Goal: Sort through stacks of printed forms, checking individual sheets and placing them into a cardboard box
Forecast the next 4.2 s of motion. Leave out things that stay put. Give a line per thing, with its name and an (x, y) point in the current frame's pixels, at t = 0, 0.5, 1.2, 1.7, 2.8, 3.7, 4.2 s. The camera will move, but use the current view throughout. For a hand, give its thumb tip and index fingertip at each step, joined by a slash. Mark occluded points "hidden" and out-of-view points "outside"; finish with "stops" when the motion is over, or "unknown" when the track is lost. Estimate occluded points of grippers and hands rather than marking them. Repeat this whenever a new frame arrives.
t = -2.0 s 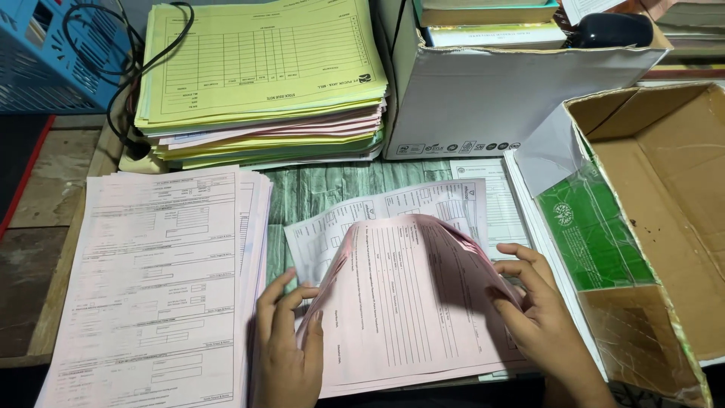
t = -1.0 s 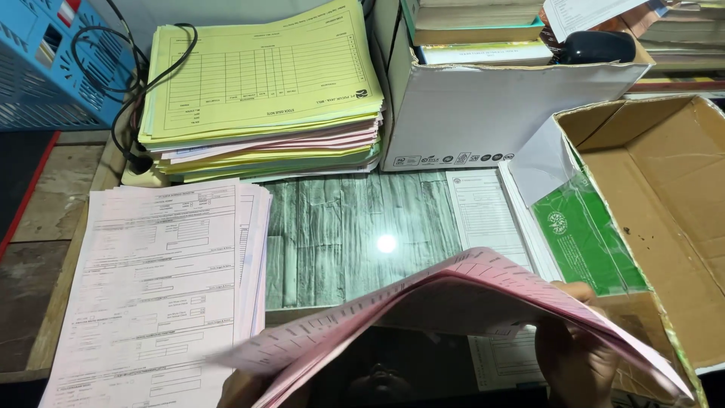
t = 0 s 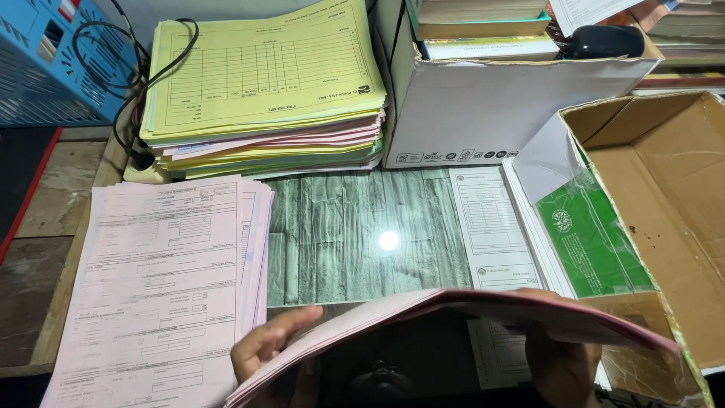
stack of pink lined forms with black header: (453, 308) (406, 301) (400, 302) (425, 266) (459, 266) (393, 303) (415, 305)
left hand: (293, 358)/(286, 340) (307, 338)/(304, 319) (311, 329)/(305, 282) (309, 342)/(273, 304) (317, 338)/(299, 306) (322, 331)/(295, 281) (326, 350)/(323, 299)
right hand: (530, 323)/(522, 307) (524, 342)/(527, 308) (493, 329)/(487, 276) (539, 312)/(550, 281) (541, 309)/(553, 301) (503, 348)/(487, 301) (502, 321)/(501, 261)

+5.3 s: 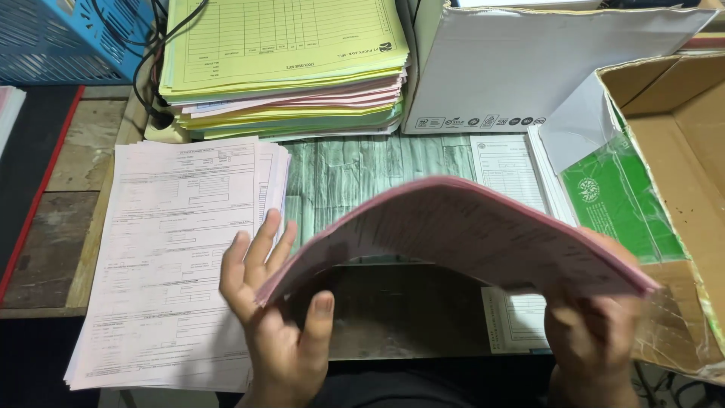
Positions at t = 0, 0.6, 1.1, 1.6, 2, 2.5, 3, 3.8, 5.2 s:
stack of pink lined forms with black header: (453, 227) (451, 240) (480, 325) (437, 342) (461, 268) (473, 225) (472, 208) (407, 190) (448, 243)
left hand: (321, 294)/(267, 244) (300, 277)/(304, 269) (341, 317)/(291, 233) (391, 314)/(417, 310) (313, 307)/(337, 285) (348, 276)/(336, 280) (368, 286)/(308, 229) (360, 281)/(356, 247) (324, 289)/(282, 253)
right hand: (558, 285)/(564, 274) (537, 272)/(548, 246) (631, 362)/(565, 296) (608, 359)/(592, 288) (573, 310)/(615, 250) (531, 268)/(595, 208) (502, 279)/(558, 232) (496, 264)/(505, 226) (573, 280)/(608, 256)

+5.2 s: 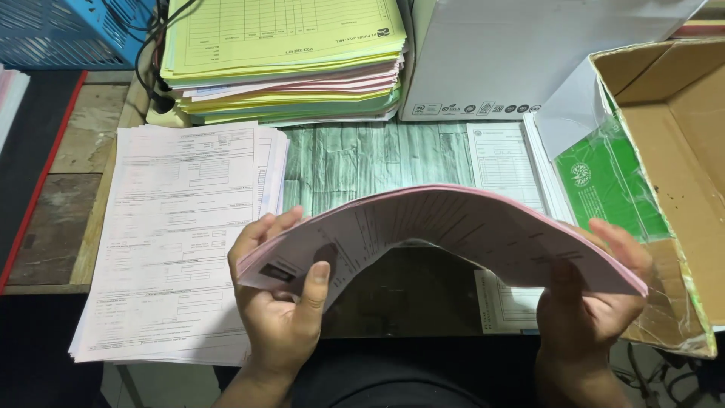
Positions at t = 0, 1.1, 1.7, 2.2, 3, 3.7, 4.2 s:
stack of pink lined forms with black header: (442, 223) (430, 202) (445, 202) (433, 231) (446, 228) (444, 203) (446, 203)
left hand: (321, 265)/(282, 230) (301, 246)/(284, 224) (320, 251)/(311, 238) (315, 245)/(302, 271) (315, 261)/(307, 244) (316, 243)/(304, 228) (332, 253)/(302, 222)
right hand: (563, 260)/(597, 238) (522, 243)/(534, 225) (533, 248)/(546, 214) (536, 267)/(542, 239) (543, 261)/(568, 225) (530, 247)/(543, 221) (516, 253)/(526, 224)

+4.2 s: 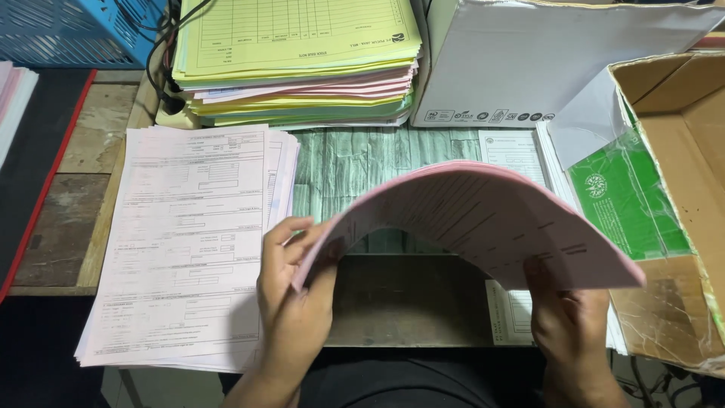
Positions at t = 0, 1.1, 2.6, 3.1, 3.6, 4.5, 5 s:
stack of pink lined forms with black header: (462, 212) (455, 215) hidden outside (723, 233) (685, 240) (713, 261)
open brown and green cardboard box: (674, 195) (674, 195) (674, 195) (674, 195) (724, 208) (702, 226) outside
left hand: (345, 262)/(316, 230) (313, 234)/(289, 204) (526, 322)/(520, 275) (711, 407)/(638, 259) (689, 365)/(632, 246) (640, 335)/(627, 248) (622, 312)/(651, 225)
right hand: (532, 264)/(542, 234) (570, 242)/(590, 218) unknown

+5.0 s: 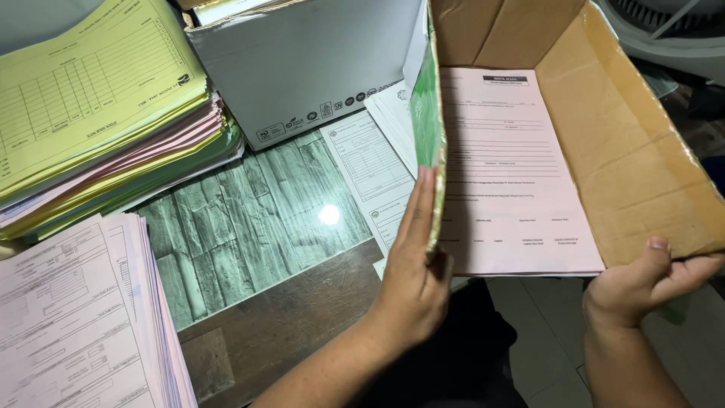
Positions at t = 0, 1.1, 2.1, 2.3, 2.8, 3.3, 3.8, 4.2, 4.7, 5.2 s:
stack of pink lined forms with black header: (510, 170) (472, 166) (468, 188) stops
open brown and green cardboard box: (544, 147) (498, 147) (497, 164) (498, 166) (496, 171) (462, 184) stops
left hand: (443, 253)/(427, 170) (416, 269)/(376, 174) (402, 234)/(371, 203) (384, 224)/(356, 221) (382, 223)/(355, 233) (374, 261)/(339, 257) (306, 316)/(284, 273) (308, 320)/(284, 275) (309, 330)/(281, 287) outside
right hand: (655, 243)/(689, 228) (493, 280)/(551, 230) (383, 356)/(402, 345) (358, 329)/(378, 311) (372, 310)/(368, 305) (367, 327)/(380, 312) (327, 322)/(298, 291) stops

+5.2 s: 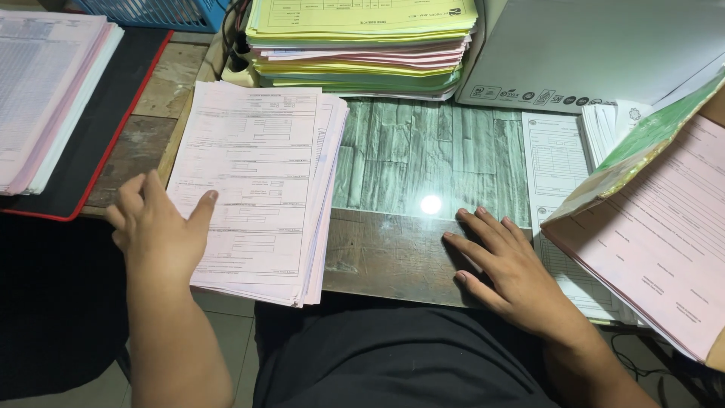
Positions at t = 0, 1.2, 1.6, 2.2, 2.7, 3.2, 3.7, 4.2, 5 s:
stack of pink forms with boxed sections: (252, 190) (251, 192) (246, 181) (359, 128) (471, 113) (480, 134) (479, 136) (487, 138) (450, 121)
left hand: (215, 195)/(163, 174) (211, 207)/(172, 184) (188, 204)/(196, 185) (298, 204)/(287, 171) (385, 201)/(373, 166) (375, 163)/(375, 176) (375, 168)/(372, 177) (369, 166)/(361, 165) (355, 167)/(354, 149)
right hand: (459, 275)/(444, 237) (463, 283)/(447, 243) (463, 285)/(446, 240) (519, 246)/(487, 182) (539, 195)/(559, 145) (608, 235)/(685, 198) (537, 220)/(613, 174) (510, 221)/(548, 181) (551, 211)/(578, 181)

